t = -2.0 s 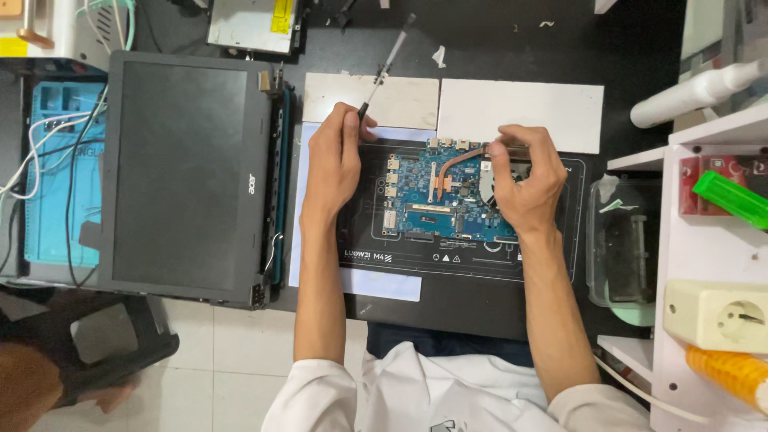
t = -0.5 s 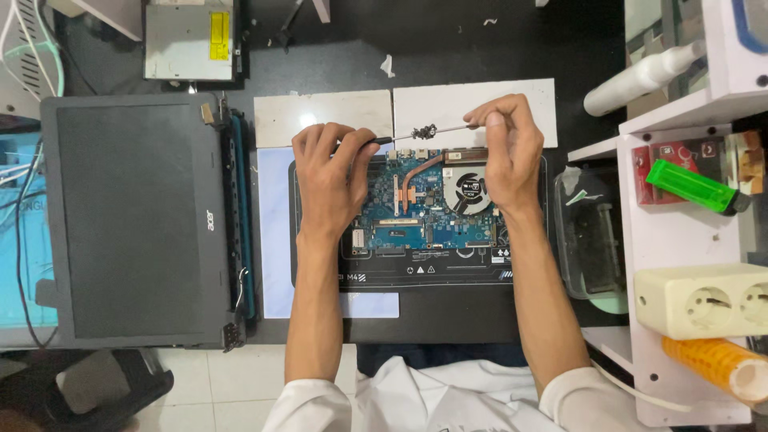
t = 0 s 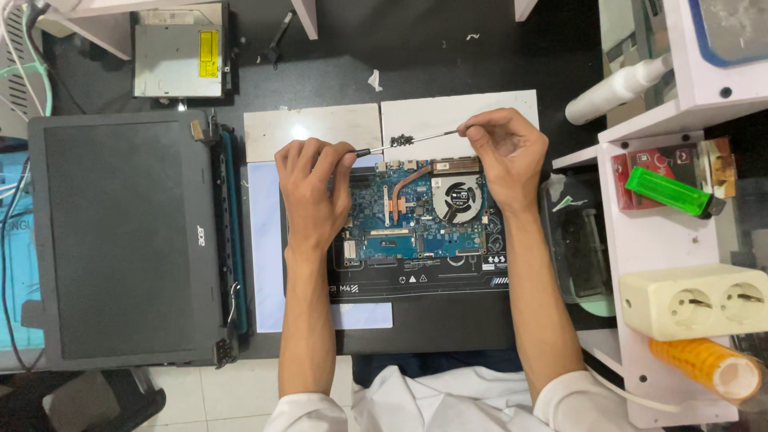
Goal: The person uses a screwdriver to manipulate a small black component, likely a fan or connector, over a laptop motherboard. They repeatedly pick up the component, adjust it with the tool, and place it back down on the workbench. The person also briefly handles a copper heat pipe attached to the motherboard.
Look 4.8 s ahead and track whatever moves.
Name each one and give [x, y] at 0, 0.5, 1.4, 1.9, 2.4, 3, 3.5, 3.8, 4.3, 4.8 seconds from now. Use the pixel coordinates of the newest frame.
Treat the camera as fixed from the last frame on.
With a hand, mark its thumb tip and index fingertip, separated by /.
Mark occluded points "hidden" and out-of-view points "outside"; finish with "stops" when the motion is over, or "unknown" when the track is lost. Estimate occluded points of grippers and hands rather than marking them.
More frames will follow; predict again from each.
black-handled screwdriver with screws clinging to its shaft: [384, 146] [388, 148] [382, 156] [338, 179] [351, 178] hidden hidden hidden [370, 175] [319, 178]
left hand: [352, 152]/[351, 151] [359, 155]/[356, 153] [349, 169]/[349, 155] [316, 186]/[307, 183] [317, 181]/[327, 172] [350, 194]/[358, 182] [355, 191]/[353, 177] [348, 185]/[359, 169] [345, 176]/[334, 171] [303, 171]/[278, 181]
right hand: [465, 127]/[468, 122] [461, 133]/[463, 126] [451, 136]/[454, 129] [390, 210]/[392, 184] [386, 217]/[390, 193] [387, 213]/[393, 190] [387, 214]/[391, 188] [384, 213]/[388, 184] [382, 210]/[391, 190] [393, 180]/[394, 176]

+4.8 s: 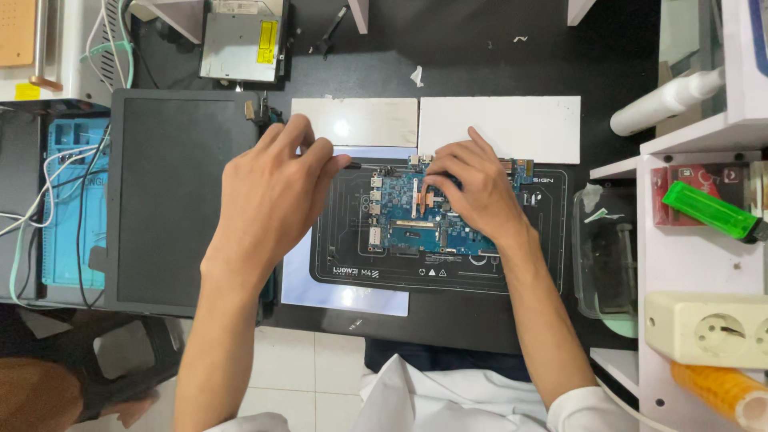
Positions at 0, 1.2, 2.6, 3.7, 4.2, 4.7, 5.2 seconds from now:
black-handled screwdriver with screws clinging to its shaft: [356, 166] [391, 194] [400, 194] [404, 185] [398, 179] [416, 196] [443, 193]
left hand: [342, 158]/[320, 165] [353, 191]/[343, 208] [375, 199]/[358, 208] [364, 196]/[352, 197] [370, 185]/[355, 182] [391, 207]/[394, 194] [410, 210]/[422, 196]
right hand: [428, 178]/[429, 175] [419, 204]/[419, 183] [426, 196]/[427, 188] [479, 154]/[475, 155] [466, 159]/[464, 161] [454, 169]/[459, 158] [447, 174]/[457, 167]

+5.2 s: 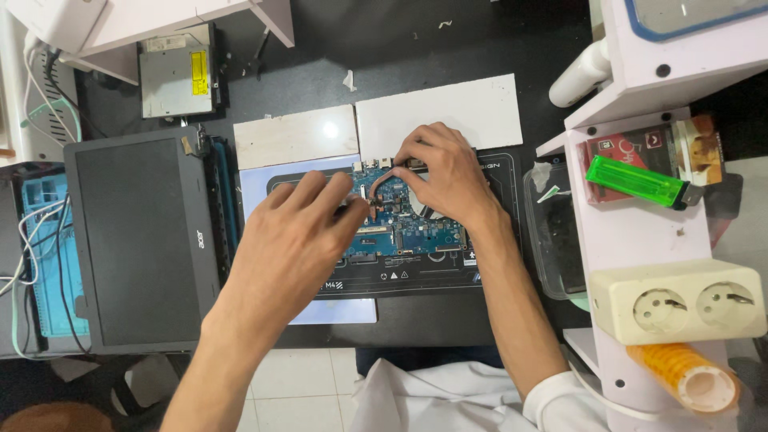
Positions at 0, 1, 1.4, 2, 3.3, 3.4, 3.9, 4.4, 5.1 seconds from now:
black-handled screwdriver with screws clinging to its shaft: [371, 203] [374, 199] [353, 191] [344, 192] [359, 202] [361, 201] [380, 203] hidden hidden
left hand: [340, 226]/[349, 210] [338, 218]/[341, 210] [327, 205]/[321, 196] [320, 204]/[307, 200] [327, 214]/[338, 195] [325, 214]/[339, 194] [344, 221]/[349, 208] [341, 230]/[351, 208] [363, 225]/[369, 205]
right hand: [395, 173]/[402, 164] [394, 172]/[400, 164] [397, 179]/[389, 168] [390, 194]/[389, 188] [403, 175]/[400, 161] [403, 176]/[400, 161] [404, 174]/[401, 165] stops

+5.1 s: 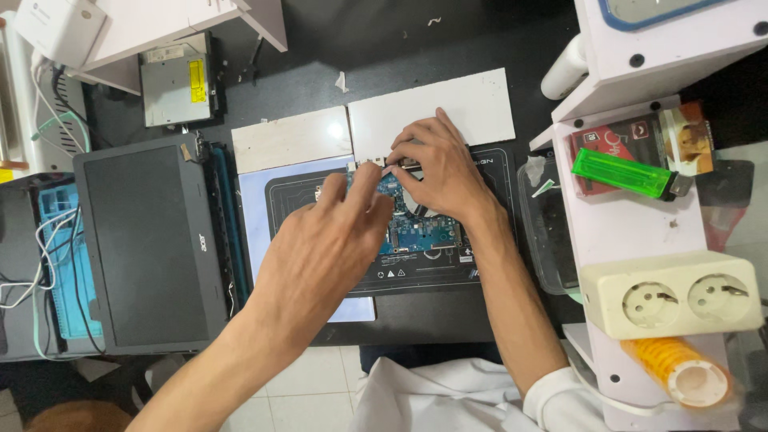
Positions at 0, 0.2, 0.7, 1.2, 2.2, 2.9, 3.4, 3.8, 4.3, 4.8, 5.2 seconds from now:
left hand: [349, 227]/[354, 206] [353, 232]/[362, 209] [345, 221]/[346, 203] [348, 225]/[354, 203] [327, 229]/[331, 209] [353, 229]/[358, 206] [342, 226]/[354, 206] [334, 222]/[336, 203] [317, 227]/[323, 206] [328, 222]/[325, 208] [329, 228]/[336, 207]

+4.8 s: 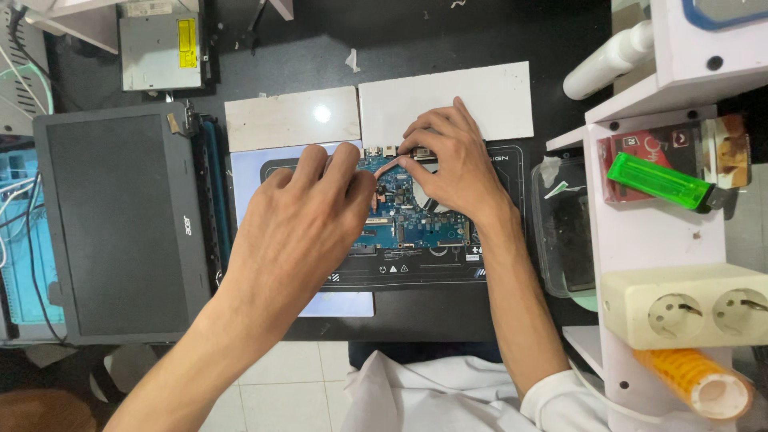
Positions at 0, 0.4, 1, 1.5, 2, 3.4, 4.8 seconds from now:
black-handled screwdriver with screws clinging to its shaft: hidden hidden [372, 192] [298, 176] [336, 143] [373, 164] [380, 163]
left hand: [340, 206]/[339, 191] [341, 213]/[350, 191] [331, 205]/[333, 186] [271, 182]/[249, 186] [299, 158]/[299, 165] [334, 175]/[346, 196] [349, 182]/[352, 202]
right hand: [402, 164]/[405, 156] [403, 163]/[406, 155] [399, 171]/[405, 158] [403, 204]/[401, 196] [407, 197]/[406, 190] [407, 187]/[403, 179] [408, 166]/[411, 155]

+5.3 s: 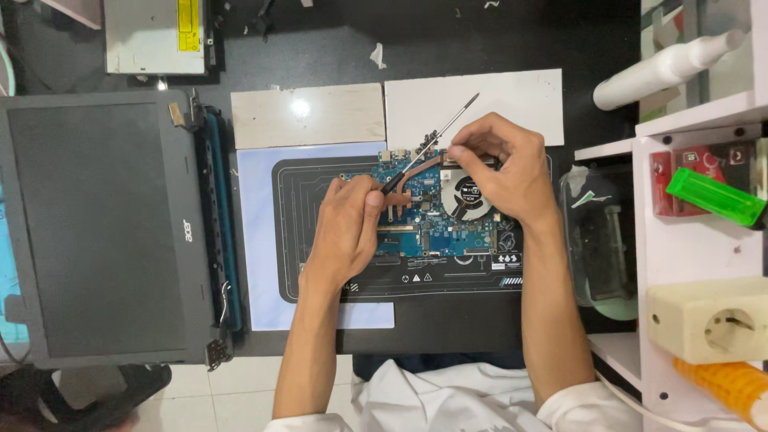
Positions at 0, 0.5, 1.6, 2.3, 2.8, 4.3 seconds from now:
black-handled screwdriver with screws clinging to its shaft: [410, 166] [409, 158] [408, 160] [415, 140] [426, 101] [436, 106]
left hand: [377, 188]/[374, 208] [374, 179]/[375, 177] [377, 179]/[370, 172] [366, 152]/[356, 145] [360, 104]/[341, 100] [366, 112]/[346, 108]
right hand: [454, 150]/[457, 142] [488, 136]/[502, 122] [443, 159]/[444, 138] [468, 139]/[474, 120] [488, 110]/[514, 73] [495, 110]/[532, 84]

